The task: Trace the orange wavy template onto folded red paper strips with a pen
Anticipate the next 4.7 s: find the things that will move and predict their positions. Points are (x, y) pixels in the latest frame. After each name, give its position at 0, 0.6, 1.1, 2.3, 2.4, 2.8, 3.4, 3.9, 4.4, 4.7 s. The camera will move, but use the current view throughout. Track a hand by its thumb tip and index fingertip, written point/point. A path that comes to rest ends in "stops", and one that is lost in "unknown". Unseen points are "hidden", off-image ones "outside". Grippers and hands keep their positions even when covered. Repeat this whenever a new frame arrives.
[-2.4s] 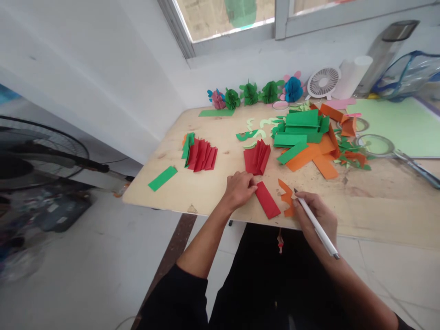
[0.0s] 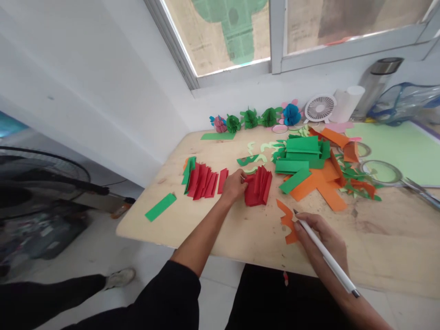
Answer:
white pen: (327, 254) (328, 256) (330, 261) (321, 262) (320, 262) (308, 260) (302, 264) (297, 260) (296, 260) (293, 257)
orange wavy paper template: (288, 221) (287, 223) (288, 227) (283, 231) (283, 232) (278, 232) (275, 233) stops
folded red paper strip: (251, 189) (253, 218) (257, 227) (270, 232) (275, 233) stops
left hand: (244, 185)/(246, 180) (246, 207)/(244, 195) (237, 219)/(239, 204) (262, 245)/(268, 233) (267, 247)/(272, 234) (270, 245)/(272, 231) (271, 245)/(272, 229) (278, 254)/(273, 230) (276, 250)/(274, 231) (276, 250)/(274, 231)
right hand: (297, 224)/(296, 219) (295, 225)/(296, 220) (295, 230)/(297, 226) (290, 235)/(291, 228) (290, 235)/(292, 228) (287, 234)/(285, 230) (285, 240)/(280, 233) (284, 237)/(280, 231) (284, 237)/(279, 226) (282, 237)/(273, 225)

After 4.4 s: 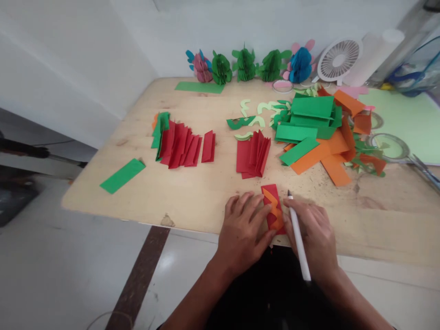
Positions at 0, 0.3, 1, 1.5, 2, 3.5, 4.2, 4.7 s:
white pen: (299, 240) (295, 238) (292, 237) (289, 236) (289, 236) (290, 237) (295, 242) (297, 245)
left hand: (274, 228)/(271, 208) (273, 228)/(271, 207) (272, 227)/(270, 206) (272, 227)/(270, 206) (272, 226)/(269, 204) (272, 226)/(270, 204) (262, 221)/(267, 205) (262, 222)/(267, 208)
right hand: (285, 215)/(281, 204) (282, 215)/(273, 203) (279, 214)/(271, 202) (278, 214)/(270, 201) (278, 214)/(270, 200) (279, 215)/(271, 202) (282, 222)/(275, 208) (286, 223)/(278, 211)

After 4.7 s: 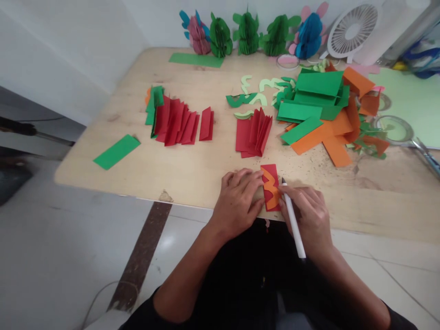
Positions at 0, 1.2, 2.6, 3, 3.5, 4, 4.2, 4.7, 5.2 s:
white pen: (294, 220) (288, 220) stops
left hand: (260, 199)/(265, 187) (262, 198)/(265, 188) (266, 205)/(266, 188) (264, 205)/(266, 193) (263, 206)/(266, 195) stops

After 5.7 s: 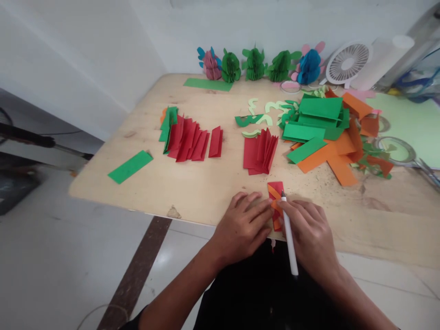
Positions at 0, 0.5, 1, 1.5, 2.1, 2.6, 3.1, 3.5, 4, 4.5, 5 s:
white pen: (289, 236) (287, 234) (287, 234) (288, 232) (289, 231) (291, 234) (300, 243) stops
left hand: (269, 227)/(277, 211) (269, 221)/(276, 209) (273, 212)/(274, 203) (275, 216)/(273, 203) (273, 217)/(272, 205) (272, 215)/(275, 204) (273, 216)/(275, 206) stops
right hand: (288, 217)/(277, 205) (287, 217)/(274, 202) (287, 217)/(275, 204) (286, 217)/(275, 204) (287, 215)/(275, 201) (291, 218)/(277, 204) (297, 221)/(287, 213) stops

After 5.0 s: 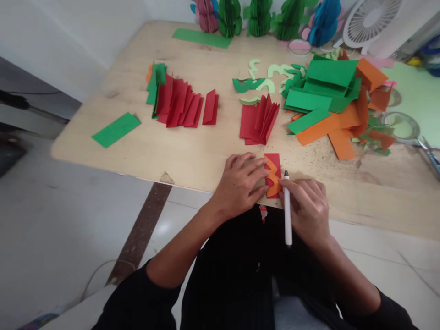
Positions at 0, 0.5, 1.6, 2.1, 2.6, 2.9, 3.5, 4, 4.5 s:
white pen: (287, 209) (287, 210) (284, 215) (286, 215) (306, 167) (301, 162) (297, 166) (305, 175) (312, 184)
right hand: (289, 192)/(278, 184) (289, 192)/(279, 184) (290, 195)/(275, 187) (289, 193)/(277, 186) (278, 158)/(273, 156) (274, 156)/(271, 156) (273, 158)/(269, 157) (281, 165)/(277, 165) (286, 172)/(282, 172)

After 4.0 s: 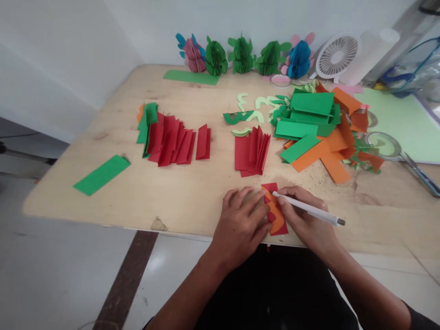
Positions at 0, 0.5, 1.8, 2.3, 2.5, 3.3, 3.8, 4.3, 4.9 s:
white pen: (308, 208) (316, 218) (320, 226) (318, 219) (318, 220) (324, 226) (328, 230) (330, 237) (326, 259)
right hand: (281, 198)/(277, 198) (287, 206)/(283, 205) (291, 214)/(288, 215) (290, 211)/(289, 214) (290, 212)/(289, 214) (295, 216)/(293, 218) (298, 219)/(296, 221) (300, 222)/(299, 226) (298, 235)/(286, 222)

